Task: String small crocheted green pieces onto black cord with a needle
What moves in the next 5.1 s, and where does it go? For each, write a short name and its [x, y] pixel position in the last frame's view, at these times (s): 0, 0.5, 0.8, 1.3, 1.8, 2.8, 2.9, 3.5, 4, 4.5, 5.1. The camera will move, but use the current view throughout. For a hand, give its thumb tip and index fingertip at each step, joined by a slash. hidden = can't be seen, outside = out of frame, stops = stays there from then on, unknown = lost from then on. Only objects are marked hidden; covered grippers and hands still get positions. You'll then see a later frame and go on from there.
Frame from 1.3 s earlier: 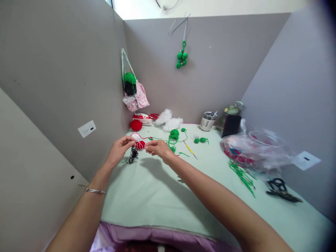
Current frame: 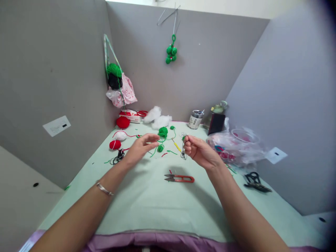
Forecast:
black cord strand: [183, 151] [178, 142] [181, 137] [174, 134] [179, 144] [163, 157] [167, 159] [164, 155] [162, 154] [156, 156] [156, 156]
left hand: [158, 144]/[159, 139] [157, 144]/[158, 149] [148, 139]/[146, 145] [126, 128]/[124, 135] unknown
right hand: [187, 137]/[186, 140] [201, 137]/[200, 140] [210, 133]/[211, 137] [220, 136]/[222, 142] [210, 139]/[210, 143] [173, 157]/[174, 162] [172, 157]/[173, 163] [170, 156]/[170, 159] [171, 153]/[171, 153] [172, 151]/[171, 153] [170, 155]/[167, 156]

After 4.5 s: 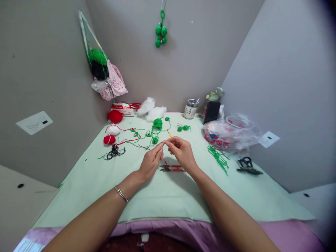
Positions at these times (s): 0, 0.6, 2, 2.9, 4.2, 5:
black cord strand: [150, 148] [149, 148] [161, 145] [162, 146] [165, 135] [178, 140]
metal needle: [164, 142] [163, 143] [165, 146] [163, 147] [177, 132] [197, 130]
left hand: [163, 149]/[167, 142] [161, 148]/[165, 139] [162, 149]/[166, 141] [162, 146]/[163, 145] [150, 140]/[148, 142] [163, 150]/[164, 150]
right hand: [165, 142]/[165, 144] [164, 146]/[161, 147] [165, 146]/[165, 150] [165, 146]/[164, 149] [179, 134]/[178, 137] [200, 125]/[202, 128]

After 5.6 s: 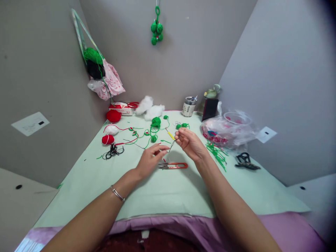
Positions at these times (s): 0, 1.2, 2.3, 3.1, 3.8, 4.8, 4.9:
black cord strand: [171, 147] [179, 143] [188, 141] [171, 154] [163, 155] stops
metal needle: [177, 134] [205, 120] [232, 123] hidden hidden hidden hidden
left hand: [167, 152]/[168, 149] [166, 155]/[165, 160] [153, 150]/[153, 154] [163, 152]/[162, 156] [157, 142]/[158, 145] [159, 146]/[154, 148] [158, 144]/[152, 146]
right hand: [179, 130]/[181, 132] [202, 119]/[205, 122] [233, 121]/[236, 124] [174, 137]/[172, 137] [161, 146]/[161, 149] stops

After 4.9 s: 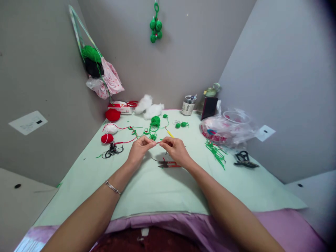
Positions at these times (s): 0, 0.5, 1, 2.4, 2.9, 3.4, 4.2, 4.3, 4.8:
black cord strand: [164, 154] [171, 149] [158, 159] [169, 149] [157, 159] [159, 157] [167, 151] [169, 151] [157, 158]
left hand: [157, 143]/[151, 145] [160, 146]/[158, 149] [158, 145]/[159, 144] [160, 146]/[157, 148] [157, 143]/[157, 143] [161, 150]/[155, 151] [152, 139]/[148, 137] [155, 142]/[153, 141] [157, 141]/[158, 143]
right hand: [161, 143]/[162, 149] [168, 138]/[168, 142] [159, 146]/[158, 150] [167, 139]/[167, 143] [158, 148]/[157, 154] [162, 146]/[162, 151] [164, 142]/[165, 147] [166, 140]/[166, 145] [159, 149]/[160, 154]

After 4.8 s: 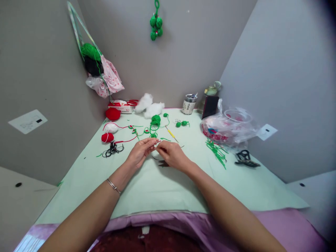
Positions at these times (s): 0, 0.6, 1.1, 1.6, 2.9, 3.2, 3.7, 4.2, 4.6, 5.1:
black cord strand: [158, 157] [158, 157] [160, 155] [174, 144] [160, 156] [160, 157] [161, 157] [162, 155] stops
small green crocheted piece: [178, 124] [178, 124] [178, 124] [178, 124] [151, 136] [152, 136] [154, 140] [153, 138] [154, 138] [157, 141]
left hand: [157, 140]/[159, 142] [160, 146]/[155, 148] [153, 138]/[146, 139] [159, 142]/[160, 143] [149, 135]/[152, 136] [151, 136]/[151, 137] [157, 141]/[153, 139] [145, 131]/[146, 131] [156, 137]/[157, 136] [159, 144]/[158, 138]
right hand: [160, 148]/[160, 153] [162, 144]/[162, 149] [162, 145]/[163, 150] [179, 124]/[179, 126] [161, 139]/[159, 137] [159, 144]/[158, 147] [158, 146]/[159, 150] [158, 142]/[161, 146] [160, 141]/[160, 144] [162, 144]/[160, 142]

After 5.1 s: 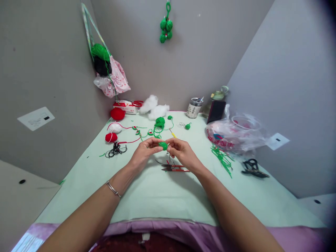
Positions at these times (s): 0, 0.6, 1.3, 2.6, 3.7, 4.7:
black cord strand: [169, 158] [168, 158] [166, 161] [173, 144] [172, 159] [178, 150]
small green crocheted piece: [163, 146] [163, 145] [163, 147] [166, 151] [166, 147] [172, 160]
left hand: [164, 148]/[163, 142] [163, 146]/[162, 142] [166, 150]/[163, 145] [167, 147]/[170, 145] [165, 146]/[168, 145] [174, 159]/[174, 157]
right hand: [167, 148]/[164, 146] [167, 149]/[166, 149] [165, 150]/[164, 148] [184, 131]/[184, 136] [177, 147]/[179, 153] [186, 130]/[188, 139]

